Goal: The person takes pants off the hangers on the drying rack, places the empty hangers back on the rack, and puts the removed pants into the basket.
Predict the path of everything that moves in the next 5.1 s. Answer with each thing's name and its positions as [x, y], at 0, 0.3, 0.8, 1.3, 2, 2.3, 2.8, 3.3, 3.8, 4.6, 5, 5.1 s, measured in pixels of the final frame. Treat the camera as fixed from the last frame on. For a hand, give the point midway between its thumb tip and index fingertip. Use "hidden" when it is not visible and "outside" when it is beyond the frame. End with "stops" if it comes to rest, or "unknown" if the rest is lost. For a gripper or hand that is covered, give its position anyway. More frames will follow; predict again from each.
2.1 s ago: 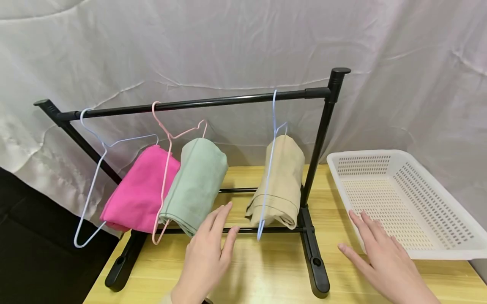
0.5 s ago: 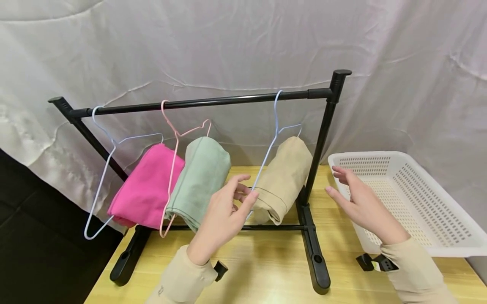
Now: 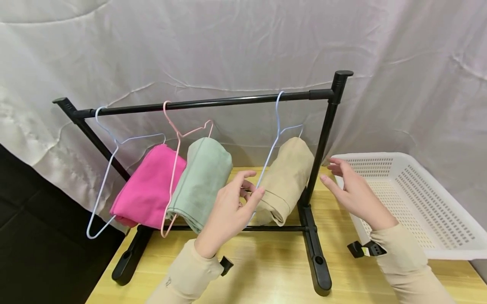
light blue wire hanger: [279, 135] [279, 135] [278, 135] [277, 135] [276, 135] [276, 134] [270, 130] [260, 126] [254, 126] [250, 141] [250, 147] [250, 149]
beige folded pants: [285, 182] [285, 182] [286, 180] [283, 180] [282, 180] [282, 180] [279, 176] [274, 171] [269, 173] [266, 187] [265, 193] [266, 194]
left hand: [262, 181] [264, 179] [263, 177] [258, 178] [253, 177] [252, 175] [247, 172] [237, 170] [229, 175] [226, 190] [226, 197] [226, 198]
right hand: [326, 167] [324, 159] [318, 147] stops

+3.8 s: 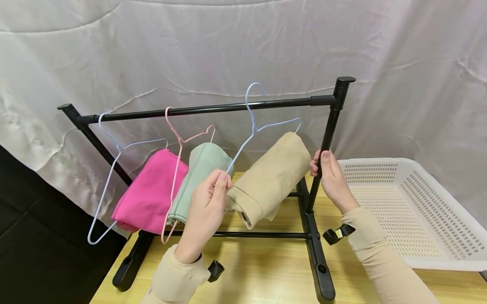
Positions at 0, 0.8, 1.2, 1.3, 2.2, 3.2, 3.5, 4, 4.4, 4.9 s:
light blue wire hanger: [254, 132] [250, 147] [251, 153] [250, 155] [249, 161] stops
beige folded pants: [270, 179] [267, 193] [266, 200] stops
left hand: [230, 180] [226, 196] [226, 203] [227, 204] [227, 211] [227, 211] [226, 212] stops
right hand: [320, 156] [320, 156] [319, 156] [319, 156] [323, 177] [310, 194] [294, 202] [282, 202] [279, 198] [277, 194]

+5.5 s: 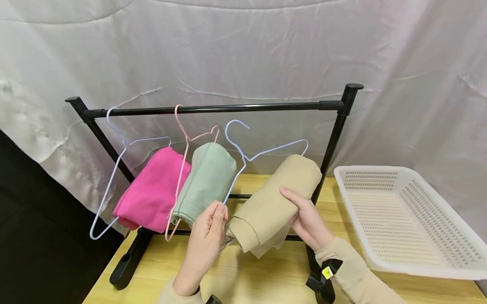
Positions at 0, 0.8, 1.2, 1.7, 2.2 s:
light blue wire hanger: [247, 161] [244, 167] [242, 169] stops
beige folded pants: [274, 204] [274, 203] [277, 201] [282, 202] [291, 204]
right hand: [282, 187] [282, 183] [283, 182] [289, 179] [301, 180]

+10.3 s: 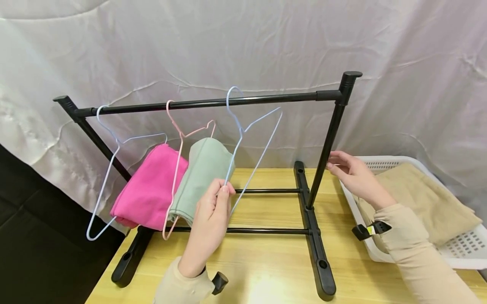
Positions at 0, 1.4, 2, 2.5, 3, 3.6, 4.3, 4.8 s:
light blue wire hanger: [243, 133] [291, 127] [301, 134] [298, 129] [300, 133] [296, 129] [299, 136] [298, 135]
left hand: [233, 190] [277, 178] [287, 186] [292, 186] [291, 188] [288, 193] [282, 197] [264, 204]

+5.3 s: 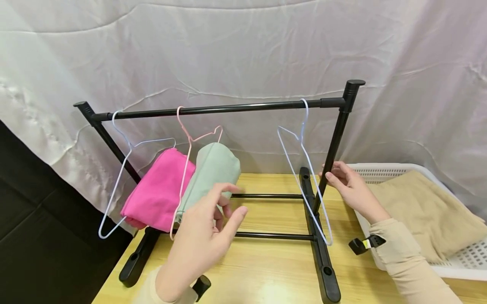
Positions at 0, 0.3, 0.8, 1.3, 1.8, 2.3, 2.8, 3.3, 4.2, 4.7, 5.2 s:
pink wire hanger: [191, 142] [191, 142] [191, 142] [191, 142] [191, 142] [192, 142] [192, 142] [194, 135] [207, 143] [219, 156] [234, 167]
mint green folded pants: [209, 181] [209, 181] [209, 181] [209, 181] [209, 181] [210, 188] [211, 190] [213, 182] [224, 194] [232, 209] [245, 219]
left hand: [245, 200] [224, 191] [193, 173] [186, 171] [191, 176] [193, 178] [190, 176] [190, 172] [200, 186] [209, 200] [222, 210]
right hand: [326, 171] [327, 171] [326, 171] [326, 172] [327, 171] [327, 171] [326, 171] [326, 171] [326, 171] [329, 179] [304, 211]

